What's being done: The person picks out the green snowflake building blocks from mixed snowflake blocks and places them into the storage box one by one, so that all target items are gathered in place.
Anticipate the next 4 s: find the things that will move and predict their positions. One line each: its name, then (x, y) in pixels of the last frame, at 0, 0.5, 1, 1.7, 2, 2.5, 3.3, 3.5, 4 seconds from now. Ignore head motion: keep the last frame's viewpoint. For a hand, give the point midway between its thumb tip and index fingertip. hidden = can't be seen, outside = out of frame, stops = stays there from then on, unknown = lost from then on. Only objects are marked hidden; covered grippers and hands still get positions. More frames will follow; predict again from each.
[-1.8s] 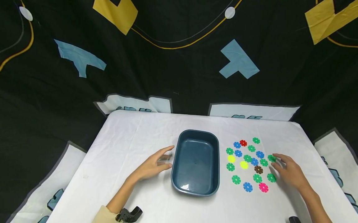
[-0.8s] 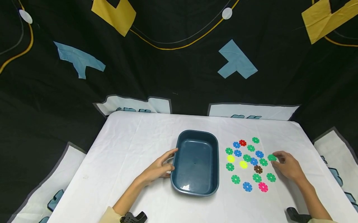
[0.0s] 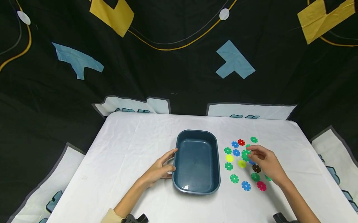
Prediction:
green snowflake block: (246, 154) (209, 166) (189, 178) (182, 182) stops
right hand: (242, 151) (206, 164) (185, 175) (177, 179) (177, 179) (177, 179) (186, 171) (202, 167) (227, 177)

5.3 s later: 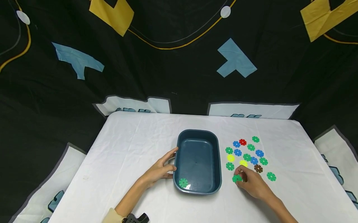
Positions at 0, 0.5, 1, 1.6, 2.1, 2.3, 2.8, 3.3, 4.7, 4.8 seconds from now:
green snowflake block: (237, 179) (227, 169) (208, 166) (190, 169) (186, 172) stops
right hand: (230, 178) (222, 168) (203, 163) (185, 166) (181, 169) (181, 169) (180, 171) (180, 170) (227, 166) (227, 166)

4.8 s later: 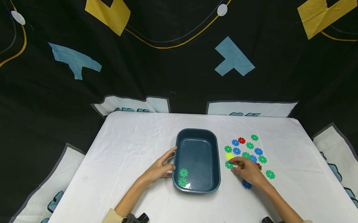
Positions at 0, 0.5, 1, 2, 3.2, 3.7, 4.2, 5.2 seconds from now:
green snowflake block: (229, 165) (229, 165) (229, 165) (208, 156) (186, 163) stops
right hand: (226, 165) (225, 165) (224, 164) (204, 153) (181, 161) (180, 162) (183, 155) (222, 147)

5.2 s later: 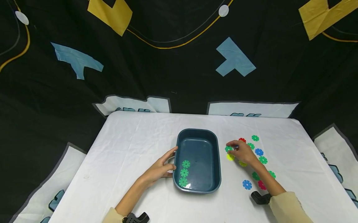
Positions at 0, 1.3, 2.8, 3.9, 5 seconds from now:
green snowflake block: (229, 149) (219, 140) (186, 154) stops
right hand: (223, 147) (214, 138) (182, 152) (182, 153) (230, 132)

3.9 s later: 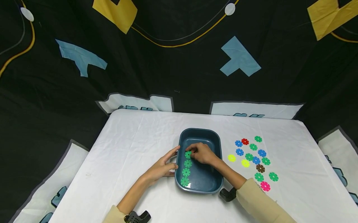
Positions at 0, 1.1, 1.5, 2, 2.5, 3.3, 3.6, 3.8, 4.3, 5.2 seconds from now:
green snowflake block: (258, 139) (258, 139) (258, 139) (258, 138) (259, 138) (245, 136) (228, 134) (214, 138) (195, 144) (191, 147)
right hand: (184, 152) (233, 132) (252, 136) (255, 139) (255, 138) (241, 132) (224, 131) (209, 135) (189, 141) (187, 144)

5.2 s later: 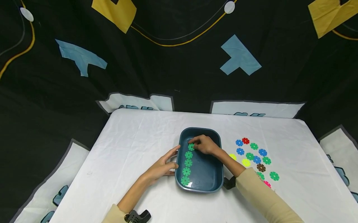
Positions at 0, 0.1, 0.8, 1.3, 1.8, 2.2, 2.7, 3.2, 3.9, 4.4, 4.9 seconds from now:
green snowflake block: (254, 146) (254, 146) (254, 146) (254, 146) (254, 146) (254, 146) (254, 146) (251, 147) (213, 161) (199, 177) (197, 181)
right hand: (187, 144) (187, 144) (188, 142) (214, 139) (251, 144) (251, 146) (251, 147) (249, 143) (207, 157) (193, 173) (193, 178)

